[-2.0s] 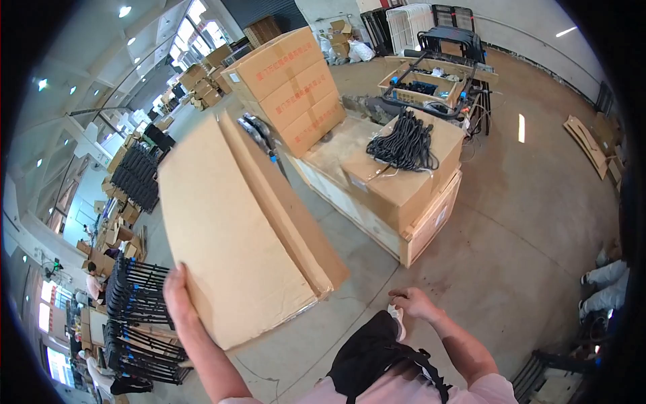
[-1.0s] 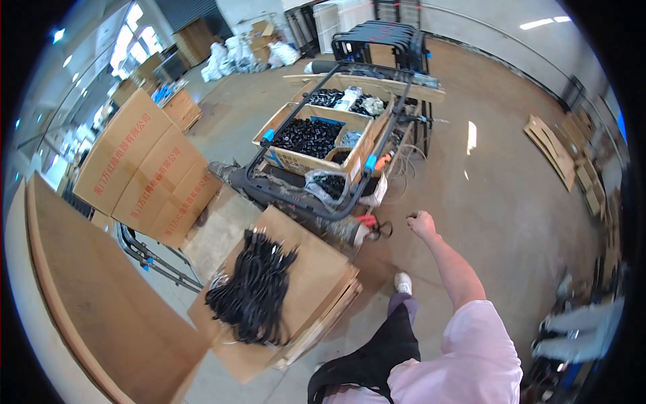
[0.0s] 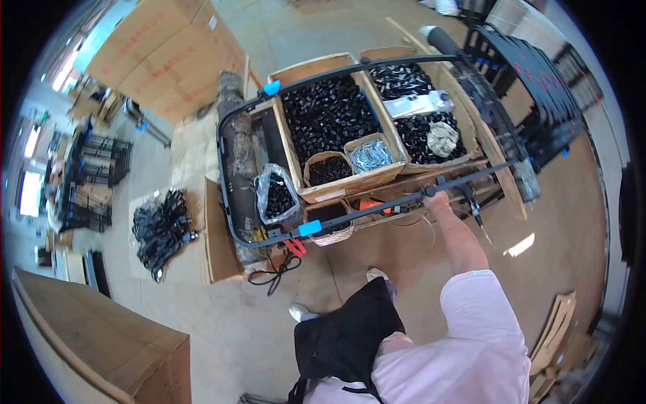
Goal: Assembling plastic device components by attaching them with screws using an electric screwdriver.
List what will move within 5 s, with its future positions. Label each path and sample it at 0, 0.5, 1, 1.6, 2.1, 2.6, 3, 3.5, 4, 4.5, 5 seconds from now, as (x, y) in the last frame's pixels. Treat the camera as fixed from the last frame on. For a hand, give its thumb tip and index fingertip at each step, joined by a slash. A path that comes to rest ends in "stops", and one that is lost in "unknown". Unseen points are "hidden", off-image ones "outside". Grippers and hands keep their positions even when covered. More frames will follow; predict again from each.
empty brown cardboard box: (111, 348) (210, 381) (285, 334) (281, 352) (285, 339) (287, 335) (287, 336) (289, 336) (290, 340) (287, 346) (289, 348)
black-handled scissors: hidden hidden (436, 274) (335, 322) (313, 303) (302, 295) (317, 307) (327, 302) (333, 302) (329, 316) (326, 334)
left hand: (103, 332)/(104, 321) outside (258, 367)/(261, 363) (302, 340)/(285, 336) (292, 307)/(287, 296) (290, 305)/(279, 289) (283, 307)/(280, 305) (289, 349)/(291, 356) (303, 358)/(302, 363) (302, 358)/(301, 362) (302, 349)/(303, 352)
right hand: (426, 197)/(427, 196) (435, 190)/(433, 186) (438, 280)/(427, 269) (343, 327)/(335, 318) (316, 309)/(314, 298) (304, 298)/(303, 292) (323, 308)/(320, 303) (331, 302)/(327, 300) (338, 298)/(339, 296) (334, 311)/(335, 310) (331, 334)/(334, 332)

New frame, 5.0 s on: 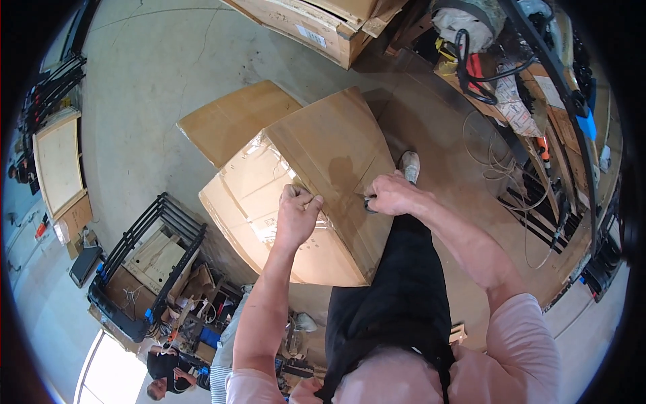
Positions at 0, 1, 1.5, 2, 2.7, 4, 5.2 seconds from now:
empty brown cardboard box: (298, 187) (309, 176) (309, 177) (334, 178) (305, 184) (324, 186) (405, 319)
black-handled scissors: (367, 200) (502, 198) hidden hidden hidden hidden hidden
left hand: (320, 201)/(317, 205) (300, 173)/(305, 186) (325, 162)/(319, 165) (305, 227)/(307, 238) (296, 238)/(298, 228) (293, 296)/(258, 275) (313, 402)/(329, 396)
right hand: (378, 206)/(379, 205) (505, 217)/(505, 200) (552, 173)/(551, 167) (388, 233)/(379, 202) (337, 311)/(329, 301) (352, 213)/(351, 202) (459, 339)/(453, 325)

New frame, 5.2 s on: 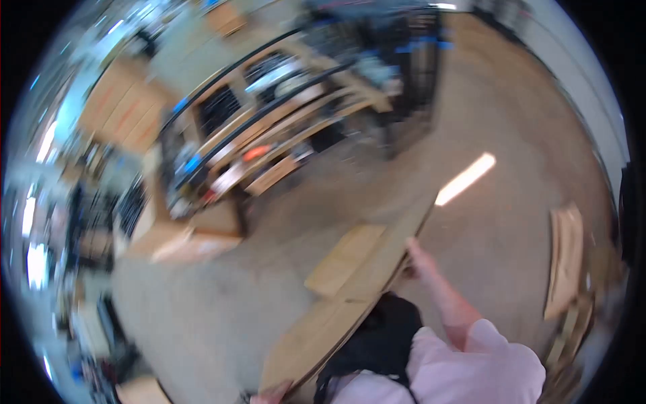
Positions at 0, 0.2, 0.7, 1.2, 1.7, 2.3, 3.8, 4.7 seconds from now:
empty brown cardboard box: (348, 293) (390, 292) (437, 300) (500, 298) (542, 291) (587, 271) (582, 218) (582, 218)
left hand: (290, 400)/(293, 384) (278, 387)/(291, 374) (312, 331)/(329, 322) (475, 259)/(485, 254) (551, 225)/(550, 221) (596, 213)/(600, 207) (528, 262)/(522, 259) (485, 336)/(486, 335)
right hand: (412, 239)/(413, 241) (403, 291)/(393, 297) (462, 330)/(459, 323) (519, 332)/(519, 326) (557, 324)/(556, 319) (595, 294)/(595, 291) (561, 234)/(562, 235) (487, 232)/(490, 231)

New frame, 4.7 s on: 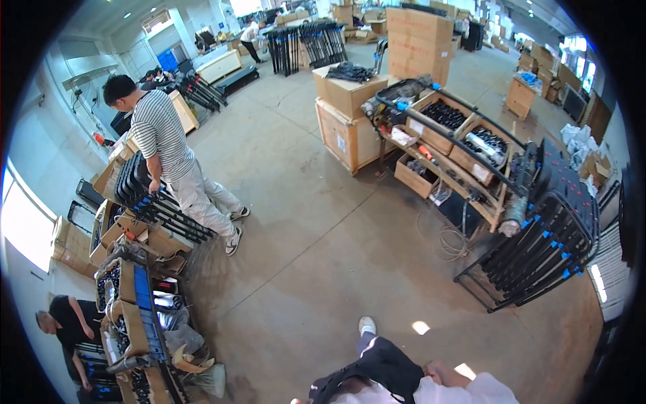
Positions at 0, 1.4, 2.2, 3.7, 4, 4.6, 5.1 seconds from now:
pair of black treadmill console frames: (380, 54) (380, 54) (380, 54) (380, 54) (396, 55) (397, 58) (400, 68)
left hand: (306, 393)/(306, 395) (262, 184)/(262, 189) (259, 109)/(259, 112) (377, 50)/(378, 54) (397, 53)/(397, 58) (415, 60)/(412, 63) (417, 64)/(417, 68)
right hand: (422, 370)/(422, 374) (340, 166)/(341, 170) (312, 170)/(312, 173) (374, 66)/(376, 74) (381, 67)/(381, 73) (376, 66)/(378, 68) (380, 71)/(382, 73)

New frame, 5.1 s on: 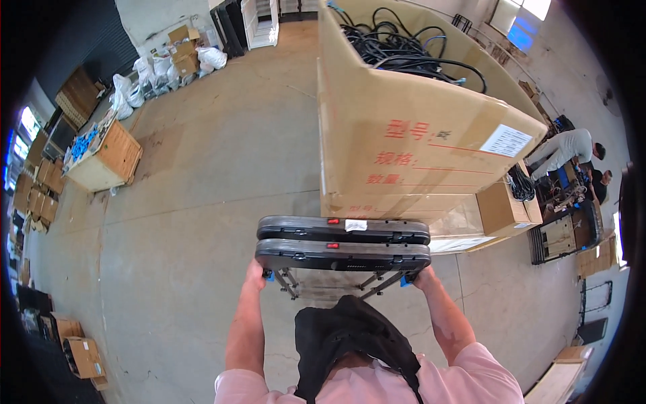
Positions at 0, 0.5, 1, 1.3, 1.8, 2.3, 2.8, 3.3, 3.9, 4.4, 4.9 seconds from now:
pair of black treadmill console frames: (343, 250) (334, 238) stops
left hand: (259, 248)/(269, 247) (293, 342)/(289, 346) (292, 371)/(300, 372) (238, 383)/(243, 382) (251, 394)/(256, 394) (174, 370)/(181, 369) (119, 359)/(124, 359) (129, 359)/(131, 357) (99, 362)/(103, 364) (102, 366)/(107, 368) (108, 374)/(113, 377)
right hand: (414, 252)/(407, 253) (410, 311)/(412, 318) (315, 296)/(320, 293) (265, 304)/(269, 303) (204, 295)/(208, 295) (134, 301)/(137, 300) (121, 306)/(125, 306) (82, 287)/(85, 288) (83, 309)/(84, 309) (85, 322)/(87, 322) (87, 337)/(89, 333)

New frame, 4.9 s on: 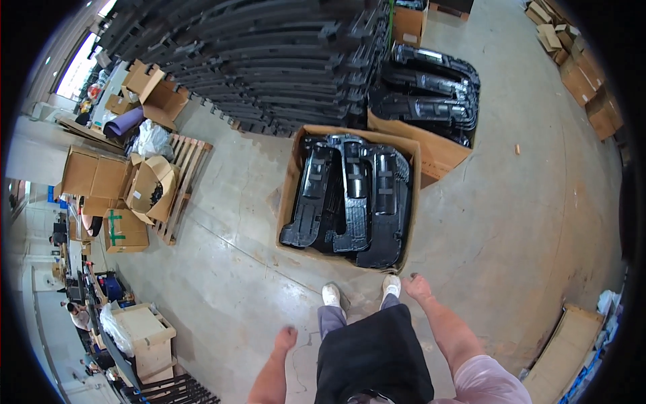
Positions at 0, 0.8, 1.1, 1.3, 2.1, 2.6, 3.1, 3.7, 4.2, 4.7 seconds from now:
cardboard box of black plastic shells: (349, 199) (362, 195) (370, 196) (373, 220) (344, 328) (348, 372) (342, 378) outside outside outside
left hand: (297, 330)/(291, 329) (289, 241)/(290, 246) (290, 242)/(288, 242) (295, 267)/(293, 266) (274, 354)/(273, 350) (277, 376)/(274, 380) (265, 377)/(263, 380) (257, 402)/(255, 403) outside outside
right hand: (405, 281)/(413, 277) (411, 268)/(407, 273) (417, 273)/(417, 279) (421, 298)/(422, 302) (372, 391)/(375, 387) outside outside outside outside outside

